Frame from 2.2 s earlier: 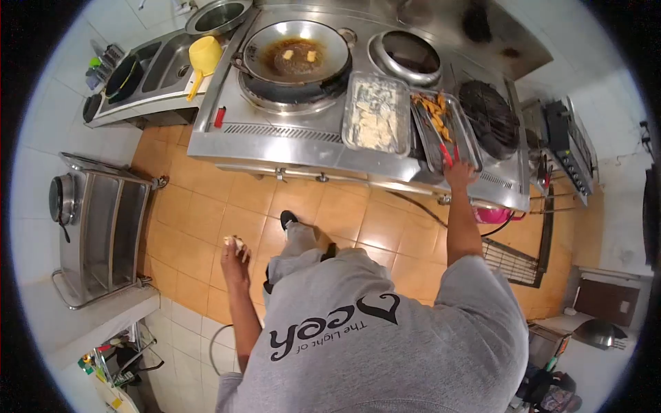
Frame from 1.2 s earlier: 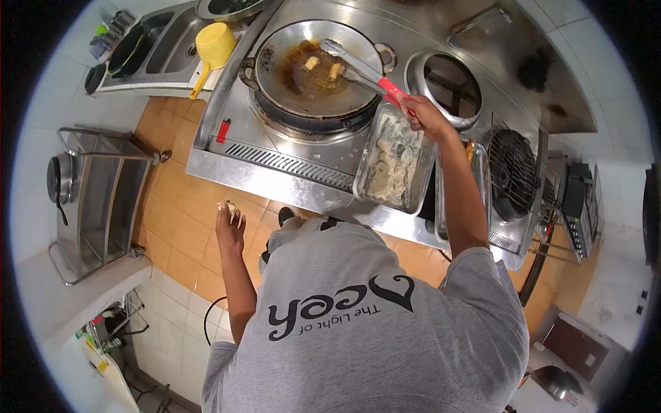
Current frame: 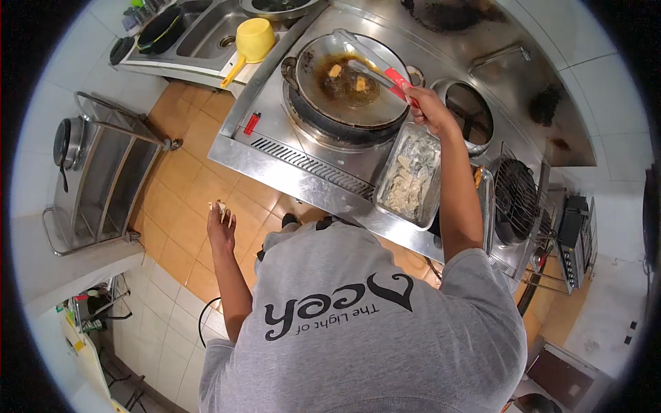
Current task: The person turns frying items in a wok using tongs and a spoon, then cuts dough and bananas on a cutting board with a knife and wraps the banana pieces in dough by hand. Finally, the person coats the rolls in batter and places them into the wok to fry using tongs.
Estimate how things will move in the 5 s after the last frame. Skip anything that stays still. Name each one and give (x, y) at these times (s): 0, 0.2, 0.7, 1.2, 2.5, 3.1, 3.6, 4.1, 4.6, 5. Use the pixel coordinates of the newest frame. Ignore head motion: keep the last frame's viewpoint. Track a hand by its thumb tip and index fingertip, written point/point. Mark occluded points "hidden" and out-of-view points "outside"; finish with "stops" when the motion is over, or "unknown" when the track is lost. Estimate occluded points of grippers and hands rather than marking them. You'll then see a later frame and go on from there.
metal tongs with red handles: (380, 71) (364, 76) (450, 147) (467, 262) (471, 225) stops
metal spoon: hidden hidden hidden hidden hidden hidden (424, 162) (427, 157) (431, 153) (443, 171)
pale dough-wrapped banana piece: (220, 210) (220, 208) (253, 206) (349, 207) (372, 186) (371, 160) (375, 163) (381, 168) stops
golden fried roll: (335, 71) (336, 76) (357, 89) stops
left hand: (212, 204)/(219, 202) (211, 204)/(218, 200) (252, 202)/(256, 207) (349, 213)/(350, 201) (371, 187)/(366, 188) (371, 159)/(365, 160) (374, 162)/(370, 164) (381, 167)/(376, 167) stops
right hand: (404, 85)/(412, 101) (387, 87)/(397, 102) (464, 191)/(458, 205) (459, 288)/(461, 288) (424, 213)/(426, 214) (442, 179)/(444, 183) (423, 173)/(426, 173) (425, 167)/(427, 170) (427, 166)/(430, 166) (444, 185)/(445, 184)

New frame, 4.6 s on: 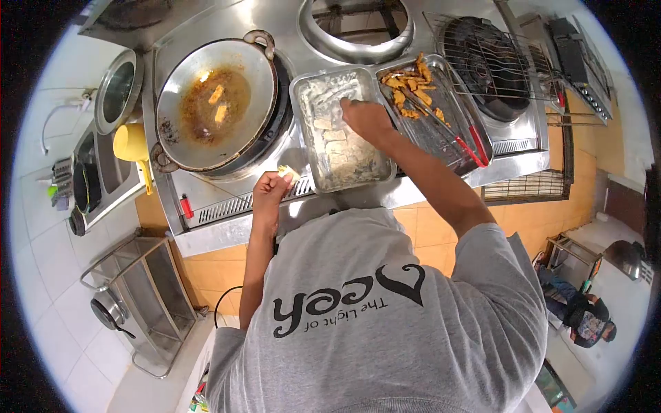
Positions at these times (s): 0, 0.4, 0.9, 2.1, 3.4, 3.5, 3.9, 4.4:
metal spoon: (339, 99) (368, 106) (343, 103) (329, 101) (353, 142) (353, 145) (362, 148) (351, 157)
pale dough-wrapped banana piece: (288, 173) (287, 176) (285, 177) (283, 165) (307, 149) (313, 149) (317, 153) (316, 161)
left hand: (287, 175)/(284, 180) (286, 177)/(280, 184) (282, 177)/(278, 182) (281, 172)/(277, 169) (310, 157)/(305, 143) (309, 155)/(312, 142) (318, 159)/(317, 147) (315, 167)/(304, 148)
right hand: (345, 116)/(348, 112) (379, 121)/(381, 118) (343, 123)/(346, 121) (328, 117)/(335, 122) (390, 177)/(394, 188) (390, 180)/(394, 191) (395, 183)/(399, 192) (398, 198)/(404, 198)

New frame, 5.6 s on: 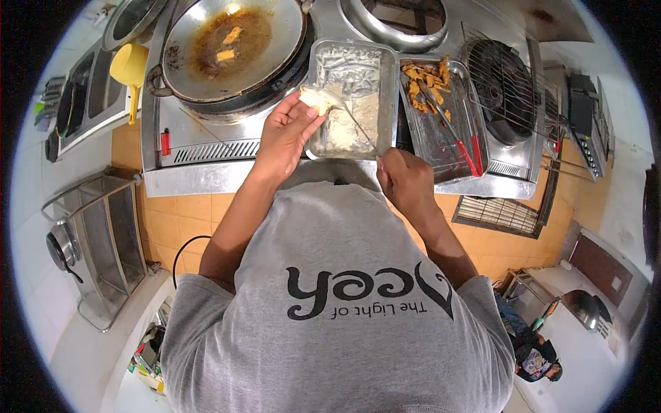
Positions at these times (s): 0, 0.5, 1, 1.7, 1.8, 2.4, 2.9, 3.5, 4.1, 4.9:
metal spoon: (348, 114) (360, 108) (382, 101) (377, 114) (376, 115) (367, 120) (381, 107) (365, 118) (379, 103) (403, 87)
pale dough-wrapped banana piece: (315, 101) (320, 101) (326, 105) (329, 107) (329, 106) (321, 101) (326, 98) (318, 103) (328, 95) (298, 112)
left hand: (310, 109)/(310, 95) (322, 112)/(316, 87) (334, 119)/(322, 95) (338, 118)/(328, 98) (338, 118)/(319, 90) (330, 110)/(304, 75) (331, 105)/(320, 86) (340, 108)/(301, 64) (335, 108)/(297, 65) (308, 121)/(297, 101)
right hand: (378, 165)/(389, 166) (392, 165)/(401, 167) (423, 149)/(418, 169) (422, 152)/(416, 173) (419, 153)/(416, 176) (410, 152)/(407, 175) (428, 146)/(422, 171) (408, 153)/(405, 173) (420, 145)/(415, 166) (400, 103)/(405, 109)

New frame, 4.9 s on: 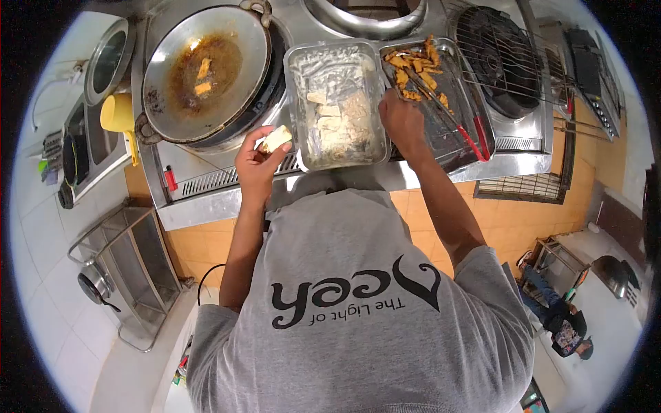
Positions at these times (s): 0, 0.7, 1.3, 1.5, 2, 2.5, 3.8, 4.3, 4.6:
metal spoon: (385, 83) (329, 87) (333, 121) (331, 117) (323, 139) (322, 141) (355, 144) (342, 133) (341, 132)
pale dough-wrapped banana piece: (276, 139) (284, 139) (283, 154) (284, 156) (287, 162) (274, 163) (293, 146) stops
left hand: (287, 146)/(273, 128) (295, 146)/(272, 118) (293, 162)/(283, 144) (298, 164)/(286, 148) (276, 156)/(280, 150) (263, 166)/(267, 154) (296, 153)/(283, 131) (283, 144)/(285, 127) (282, 136)/(294, 127)
right hand: (385, 100)/(392, 106) (331, 107)/(340, 108) (352, 147)/(358, 147) (344, 146)/(350, 145) (329, 163)/(337, 163) (328, 165)/(334, 166) (392, 170)/(395, 180) (382, 165)/(386, 173) (380, 167)/(383, 173)

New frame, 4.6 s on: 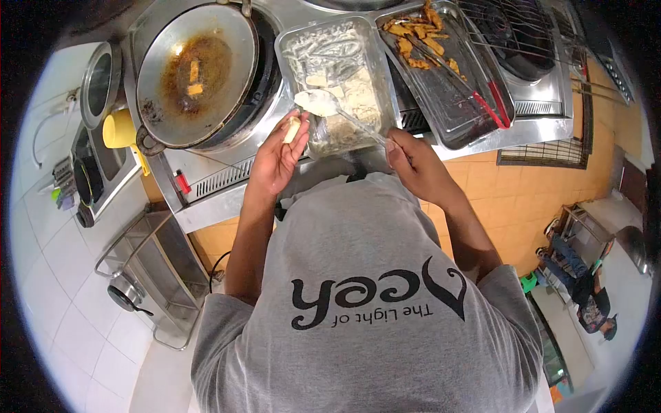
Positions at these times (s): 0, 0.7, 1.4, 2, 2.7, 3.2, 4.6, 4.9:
metal spoon: (342, 114) (339, 126) (323, 126) (319, 124) (324, 119) (325, 114) (361, 99) (361, 100)
pale dough-wrapped banana piece: (292, 130) (293, 133) (289, 124) (282, 113) (279, 122) (286, 125) (293, 115) (294, 116)
left hand: (282, 125)/(295, 114) (287, 136)/(295, 128) (275, 128)/(286, 120) (267, 122)/(278, 108) (265, 129)/(275, 113) (276, 135)/(286, 119) (291, 115)/(295, 110) (287, 113)/(293, 107)
right hand: (389, 148)/(393, 153) (386, 157)/(393, 163) (366, 170)/(373, 166) (364, 170)/(370, 168) (372, 163)/(376, 155) (388, 163)/(370, 135) (390, 120)/(391, 107) (391, 124)/(394, 108)

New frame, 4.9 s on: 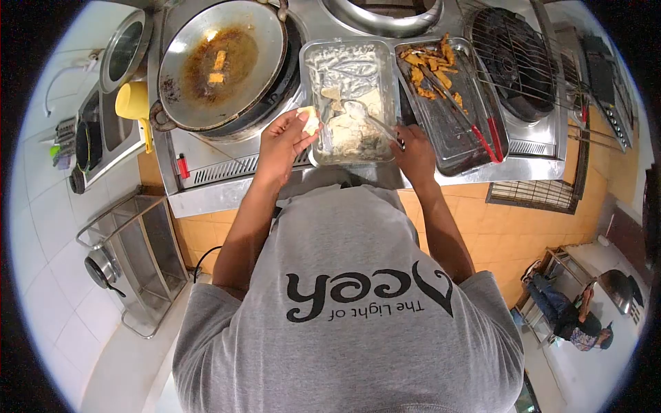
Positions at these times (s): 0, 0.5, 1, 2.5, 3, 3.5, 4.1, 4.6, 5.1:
metal spoon: (370, 118) hidden hidden hidden hidden (347, 108) stops
pale dough-wrapped banana piece: (309, 120) (314, 118) (330, 130) (329, 146) (332, 128) (335, 125) (346, 131) (344, 137) (344, 144)
left hand: (303, 115)/(309, 112) (304, 115)/(313, 111) (319, 138)/(321, 125) (317, 134)/(322, 127) (312, 118)/(324, 119) (333, 135)/(335, 117) (333, 135)/(331, 120) (329, 137)/(330, 125) (329, 137)/(332, 131)
right hand: (393, 144)/(398, 130) (345, 132)/(349, 106) (335, 140)/(331, 129) (344, 149)/(338, 141) (345, 131)/(339, 120) (347, 130)/(342, 121) (355, 139)/(353, 125) (349, 148)/(352, 131) (350, 151)/(353, 135)

